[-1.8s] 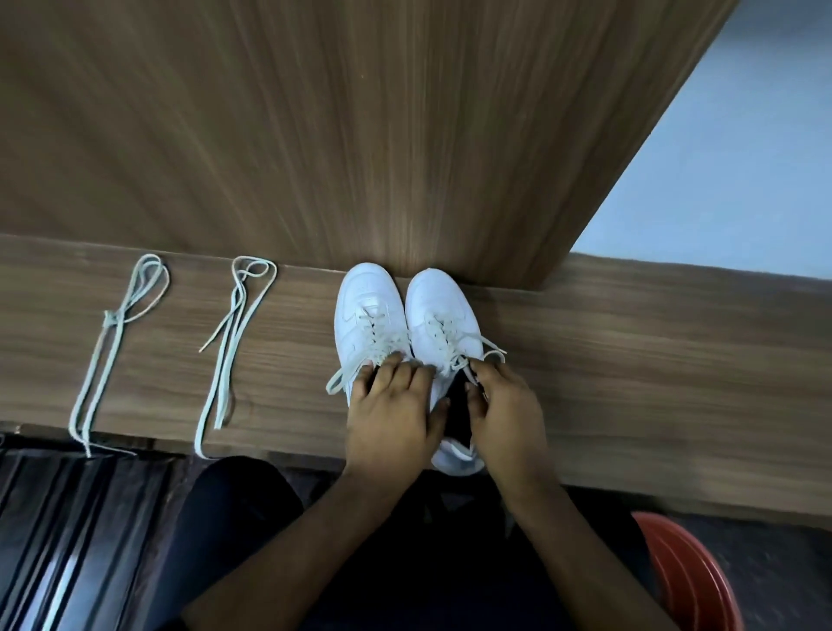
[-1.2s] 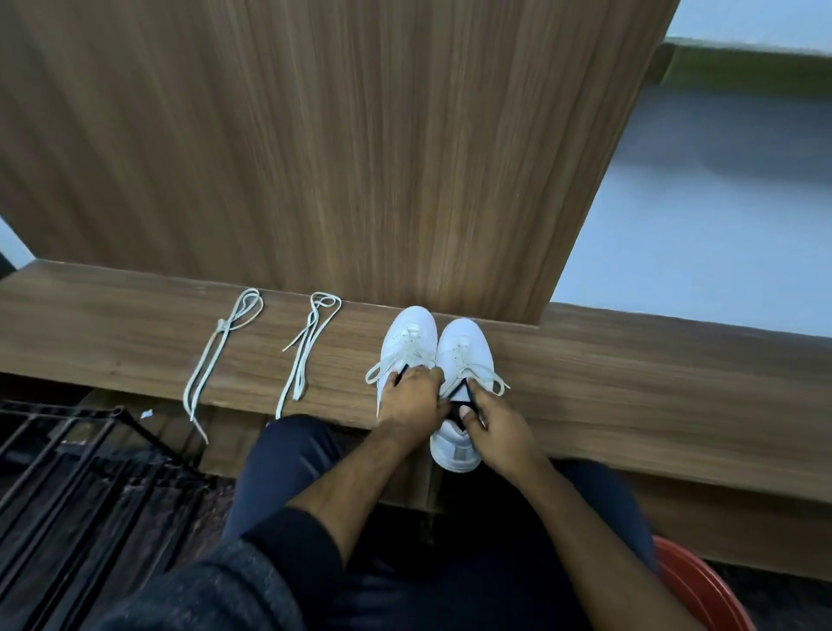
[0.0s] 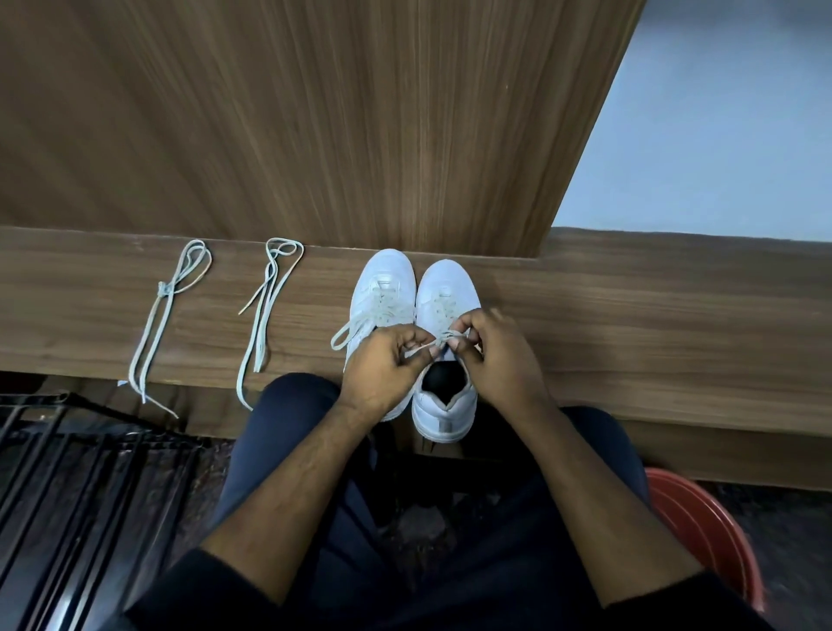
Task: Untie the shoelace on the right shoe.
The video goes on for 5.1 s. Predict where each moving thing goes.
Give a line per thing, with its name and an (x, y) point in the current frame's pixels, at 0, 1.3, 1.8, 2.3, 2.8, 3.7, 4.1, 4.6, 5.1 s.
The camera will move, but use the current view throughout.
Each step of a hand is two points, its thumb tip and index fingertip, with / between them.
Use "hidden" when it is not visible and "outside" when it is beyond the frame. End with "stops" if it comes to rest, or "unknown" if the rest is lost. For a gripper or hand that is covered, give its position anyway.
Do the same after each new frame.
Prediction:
white shoelace: (445, 336) (433, 331) (442, 311) (423, 328) (451, 321) (459, 321) (448, 318) (460, 319) (465, 316)
left hand: (438, 347)/(438, 349) (362, 313)/(339, 310) (438, 363)/(429, 315) (385, 308)/(404, 302) (402, 346)/(422, 292) (453, 342)/(448, 337) (445, 326)/(438, 332) (440, 330)/(448, 331) (416, 280)/(428, 316)
right hand: (453, 338)/(453, 332) (435, 367)/(427, 336) (432, 297)/(415, 295) (449, 325)/(436, 300) (453, 310)/(444, 310) (492, 260)/(533, 232) (441, 325)/(446, 321) (471, 304)/(469, 305) (542, 259)/(537, 280)

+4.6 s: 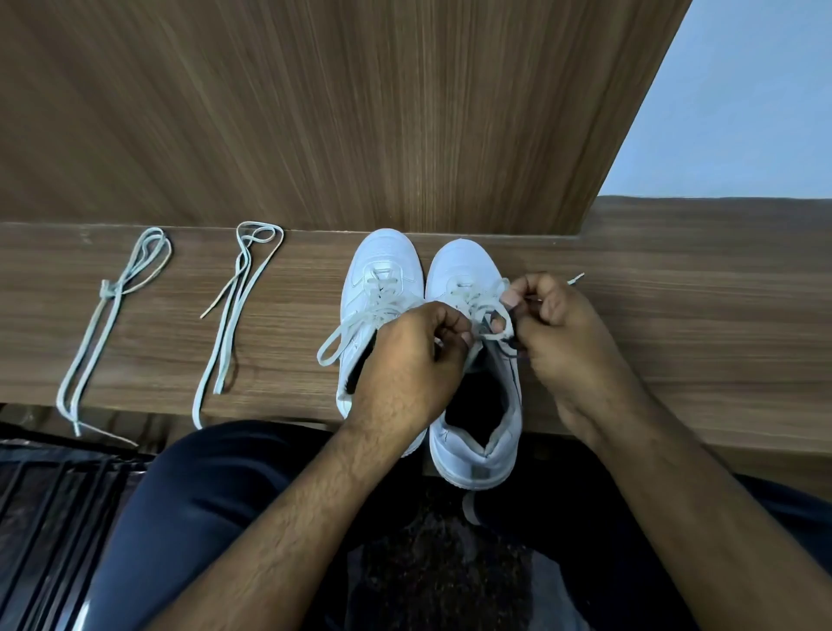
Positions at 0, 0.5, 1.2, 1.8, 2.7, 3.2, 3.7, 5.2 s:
white shoelace: (481, 315) (491, 312) (510, 313) (457, 305) (468, 324) (474, 325) stops
left hand: (458, 334)/(470, 335) (423, 263)/(442, 315) (481, 320)/(476, 326) (393, 246)/(398, 220) (333, 214)/(337, 190) (482, 347)/(475, 284) (449, 357)/(484, 304) (482, 322)/(471, 317)
right hand: (502, 296)/(500, 298) (612, 224)/(606, 256) (581, 258)/(609, 210) (452, 315)/(457, 315) (548, 278)/(528, 261) (501, 296)/(497, 305) (483, 343)/(484, 314) (498, 320)/(488, 317)

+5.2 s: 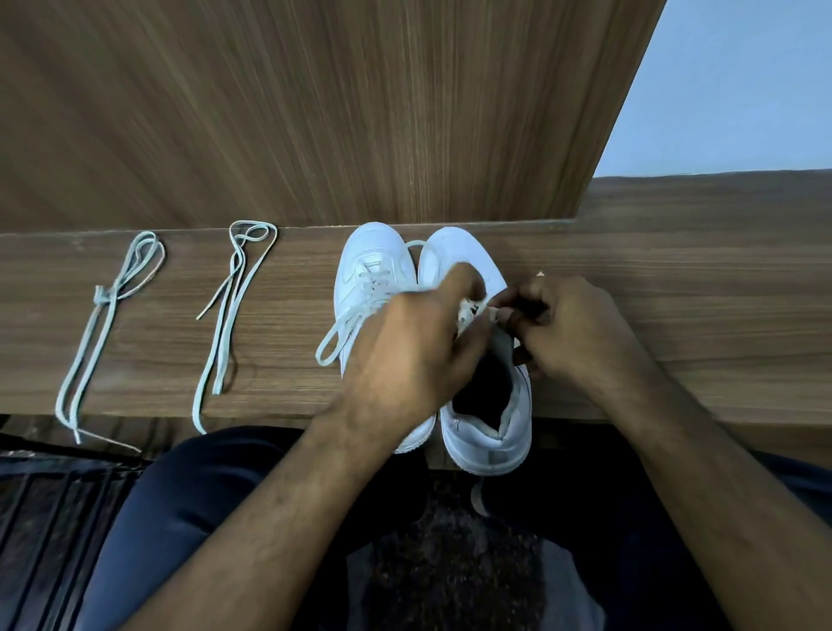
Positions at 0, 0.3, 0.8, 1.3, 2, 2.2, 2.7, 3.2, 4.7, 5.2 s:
white shoelace: (476, 310) (485, 304) (457, 320) (464, 307) (470, 307) (458, 310) (472, 299) (456, 301) (472, 312) (475, 302)
left hand: (483, 308)/(471, 304) (483, 297)/(489, 302) (421, 284)/(398, 248) (451, 323)/(443, 329) (447, 311)/(437, 329) (446, 310)/(438, 328) (446, 313)/(453, 312) (439, 313)/(463, 295) (486, 324)/(469, 313) (436, 265)/(446, 293)
right hand: (499, 307)/(489, 305) (500, 305)/(490, 305) (498, 320)/(458, 289) (488, 294)/(485, 293) (540, 225)/(525, 257) (460, 313)/(471, 312) (485, 253)/(476, 282) (457, 309)/(461, 323) (501, 297)/(509, 310) (534, 251)/(543, 264)

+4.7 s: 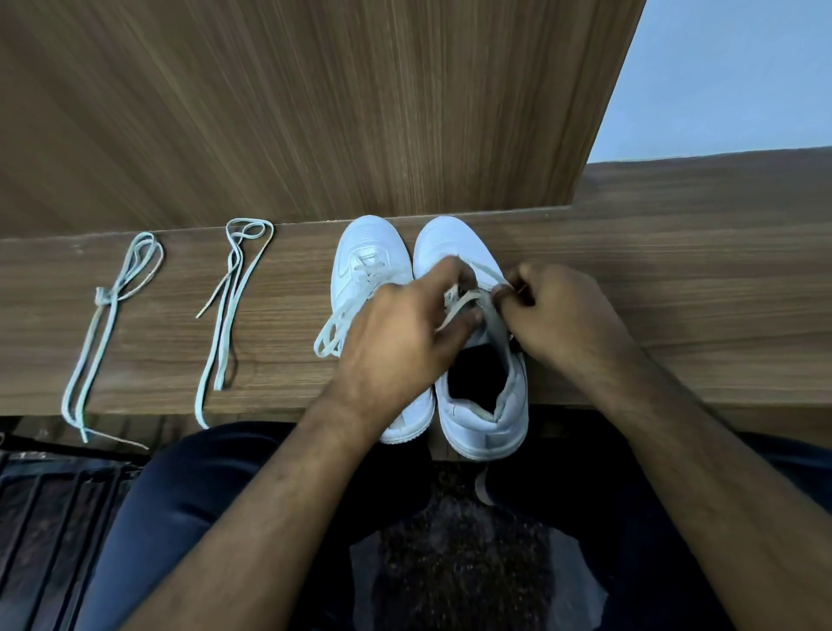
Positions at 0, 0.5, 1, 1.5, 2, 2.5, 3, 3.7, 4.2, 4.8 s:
left hand: (480, 310)/(463, 300) (427, 253)/(439, 281) (405, 235)/(419, 267) (378, 211)/(386, 240) (430, 257)/(437, 276) (349, 224)/(361, 250) (449, 268)/(430, 313) (449, 311)/(447, 311) (437, 305)/(451, 295) (445, 303)/(457, 290)
right hand: (495, 284)/(503, 297) (526, 236)/(536, 250) (457, 318)/(461, 280) (501, 291)/(512, 295) (481, 296)/(491, 290) (499, 294)/(500, 297) (490, 299)/(466, 276) (533, 266)/(514, 258) (471, 273)/(465, 282) (455, 312)/(469, 315)

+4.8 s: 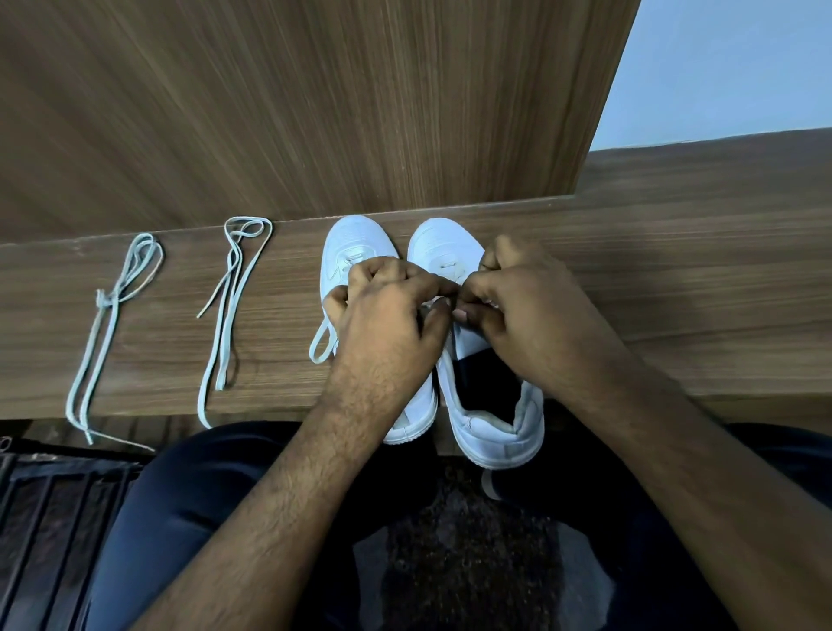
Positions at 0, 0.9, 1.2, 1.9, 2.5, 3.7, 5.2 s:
white shoelace: (454, 294) (459, 282) (466, 285) (465, 288) (465, 285) (447, 278) (465, 278)
left hand: (444, 298)/(456, 284) (435, 294)/(445, 279) (439, 300)/(444, 274) (434, 314)/(444, 290) (471, 300)/(464, 302) (401, 239)/(412, 256) (433, 315)/(448, 286)
right hand: (455, 307)/(469, 310) (477, 257)/(467, 279) (496, 267)/(510, 244) (492, 292)/(488, 288) (486, 291)/(486, 288) (483, 290)/(478, 279) (512, 218)/(482, 273)

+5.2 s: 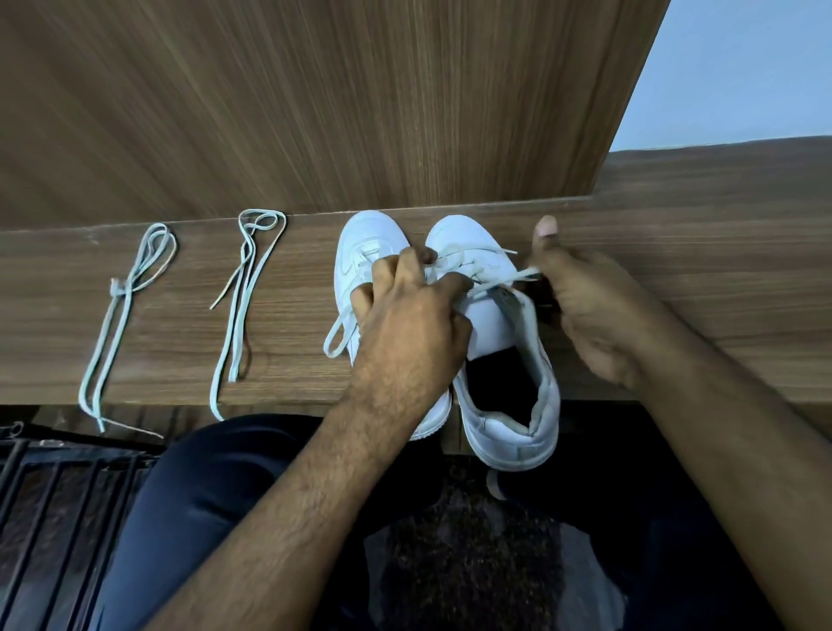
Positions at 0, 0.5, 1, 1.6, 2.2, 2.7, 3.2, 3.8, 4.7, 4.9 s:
white shoelace: (484, 276) (477, 282) (455, 276) (453, 276) (477, 284) (484, 267) (459, 268) (459, 267) (455, 279) (452, 278)
left hand: (450, 312)/(465, 283) (453, 293)/(461, 266) (444, 293)/(445, 294) (436, 294)/(441, 299) (444, 298)/(460, 256) (445, 297)/(463, 262) (443, 298)/(449, 270) (443, 307)/(443, 273) (440, 309)/(434, 275) (435, 309)/(435, 276)
right hand: (534, 217)/(501, 272) (491, 279)/(481, 286) (461, 307)/(479, 318) (470, 279)/(475, 285) (532, 203)/(521, 235) (532, 231)/(509, 247) (478, 303)/(471, 285) (490, 300)/(466, 276) (462, 325)/(481, 302) (463, 280)/(479, 299)

